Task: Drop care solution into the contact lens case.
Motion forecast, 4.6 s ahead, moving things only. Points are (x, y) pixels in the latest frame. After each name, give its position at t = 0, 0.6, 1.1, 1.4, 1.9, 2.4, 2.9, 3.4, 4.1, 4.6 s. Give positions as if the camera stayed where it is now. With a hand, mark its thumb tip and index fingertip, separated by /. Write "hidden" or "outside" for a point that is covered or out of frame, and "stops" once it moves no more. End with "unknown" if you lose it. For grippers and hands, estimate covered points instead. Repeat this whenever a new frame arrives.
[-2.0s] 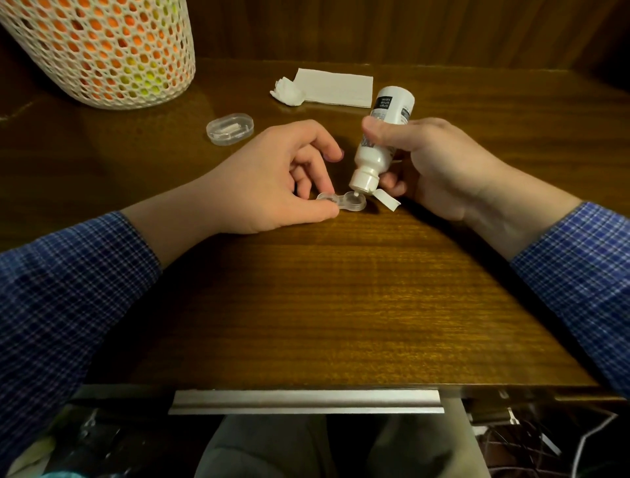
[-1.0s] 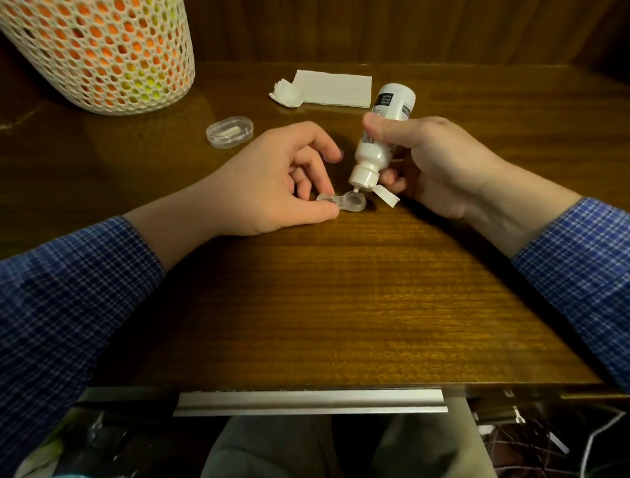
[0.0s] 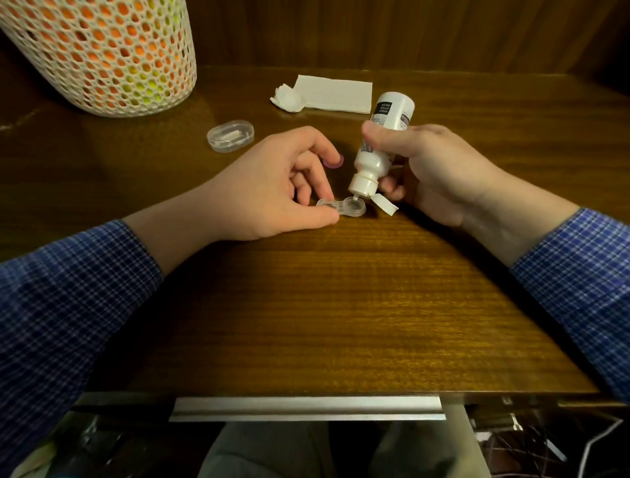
white care solution bottle: (381, 143) (383, 139) (381, 141) (383, 141) (399, 132) (411, 129) (414, 130) (401, 124) (371, 121) (361, 122)
clear two-well contact lens case: (341, 207) (341, 206) (341, 207) (341, 206) (348, 214) (371, 214) (376, 214) (330, 190) (317, 180) (317, 180)
left hand: (339, 216)/(343, 165) (338, 217)/(343, 163) (338, 219)/(343, 164) (339, 218)/(343, 165) (341, 232)/(352, 167) (373, 226)/(373, 161) (369, 216)/(380, 160) (322, 195)/(326, 146) (312, 187)/(306, 137) (312, 188)/(309, 141)
right hand: (359, 128)/(358, 146) (361, 122)/(361, 147) (359, 127)/(361, 148) (358, 123)/(361, 148) (380, 111)/(377, 135) (396, 101)/(393, 127) (402, 102)/(398, 124) (393, 94)/(392, 117) (355, 97)/(356, 117) (341, 106)/(345, 130)

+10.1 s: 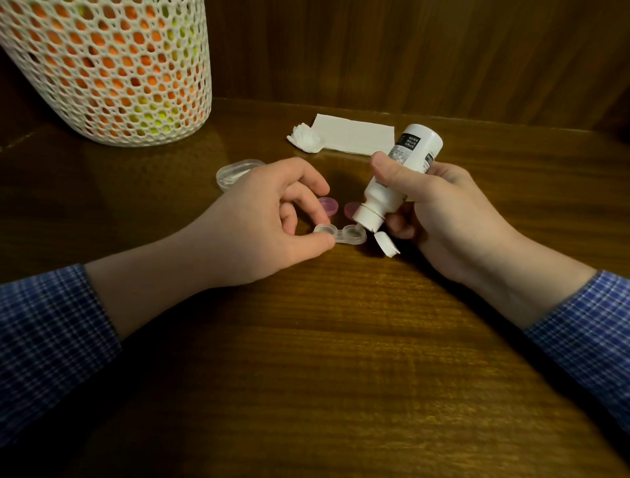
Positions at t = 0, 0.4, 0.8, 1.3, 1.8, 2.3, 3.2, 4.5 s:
white care solution bottle: (398, 176) (399, 175) (397, 177) (397, 177) (398, 176) (390, 165) (378, 171) (414, 182)
clear two-well contact lens case: (340, 235) (341, 235) (339, 236) (340, 236) (340, 236) (345, 237) (345, 238) (365, 240)
left hand: (332, 242)/(331, 196) (333, 242)/(332, 197) (333, 246)/(332, 197) (334, 246)/(333, 196) (335, 246)/(333, 195) (342, 250)/(339, 195) (340, 250)/(337, 194) (383, 116)/(355, 101)
right hand: (367, 164)/(370, 170) (370, 162)/(374, 175) (368, 163)/(371, 171) (369, 161)/(371, 169) (372, 157)/(373, 171) (365, 142)/(366, 167) (351, 150)/(353, 174) (436, 154)/(405, 169)

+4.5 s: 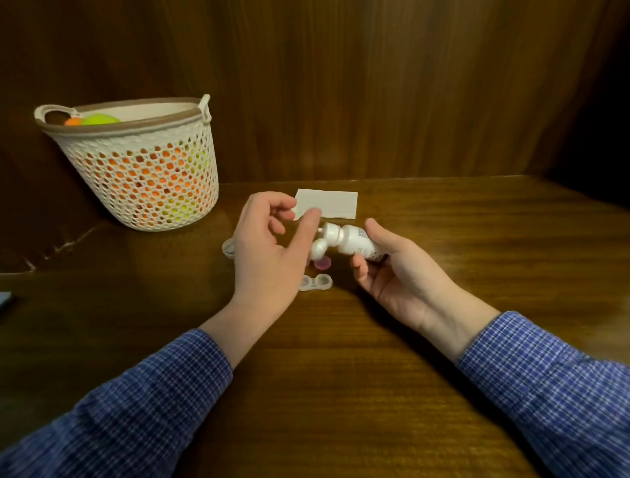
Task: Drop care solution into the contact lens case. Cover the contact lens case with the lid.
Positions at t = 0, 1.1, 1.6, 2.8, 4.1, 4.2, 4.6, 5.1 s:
white care solution bottle: (352, 240) (352, 229) (547, 293) outside (531, 265) (531, 265) (531, 265) hidden
pink lens case lid: (322, 263) (322, 263) (322, 263) (322, 263) (322, 263) (322, 263) (342, 260) (334, 259)
left hand: (312, 211)/(298, 202) (329, 236)/(326, 198) (519, 261)/(545, 214) (594, 248)/outside (310, 297)/(298, 249) (312, 295)/(298, 250) (310, 294)/(304, 249) (309, 291)/(306, 253)
right hand: (361, 222)/(347, 232) (366, 217)/(350, 229) (504, 299)/(489, 278) (585, 254)/(609, 235) (329, 270)/(317, 243) (325, 269)/(315, 243) (341, 262)/(328, 254) (337, 264)/(336, 255)

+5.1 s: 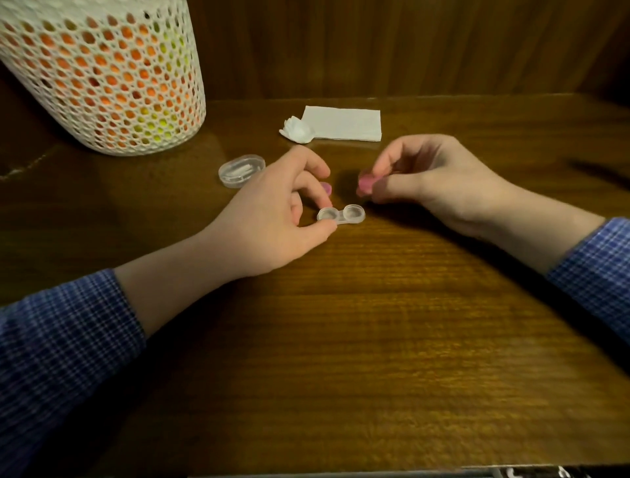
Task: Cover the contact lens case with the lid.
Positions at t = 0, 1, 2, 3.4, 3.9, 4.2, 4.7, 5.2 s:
pink lens case lid: (368, 184) (353, 210) (353, 212) stops
right hand: (371, 191)/(372, 179) (355, 220)/(351, 207) (357, 220)/(347, 211) (353, 220)/(346, 213) (352, 222)/(345, 212) (353, 220)/(345, 212) (353, 221)/(346, 214) (355, 223)/(347, 219)

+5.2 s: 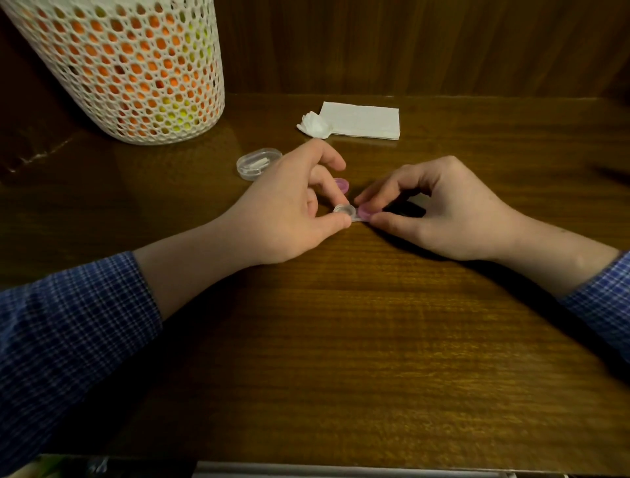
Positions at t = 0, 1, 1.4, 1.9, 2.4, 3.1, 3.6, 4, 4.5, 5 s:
pink lens case lid: (367, 212) (364, 213) (363, 213) (365, 213) (365, 213) (364, 212) (365, 212) (365, 212) (368, 208) (351, 205)
left hand: (350, 221)/(347, 168) (349, 220)/(348, 173) (351, 220)/(348, 179) (351, 220)/(347, 182) (350, 219)/(347, 180) (350, 222)/(346, 184) (349, 222)/(345, 186) (347, 220)/(344, 188) (349, 228)/(352, 182) (329, 234)/(348, 177)
right hand: (372, 220)/(364, 216) (368, 220)/(362, 215) (362, 219)/(362, 215) (363, 221)/(362, 216) (369, 222)/(364, 217) (363, 221)/(363, 215) (369, 221)/(365, 213) (363, 222)/(363, 218) (364, 218)/(364, 210) (381, 215)/(365, 188)

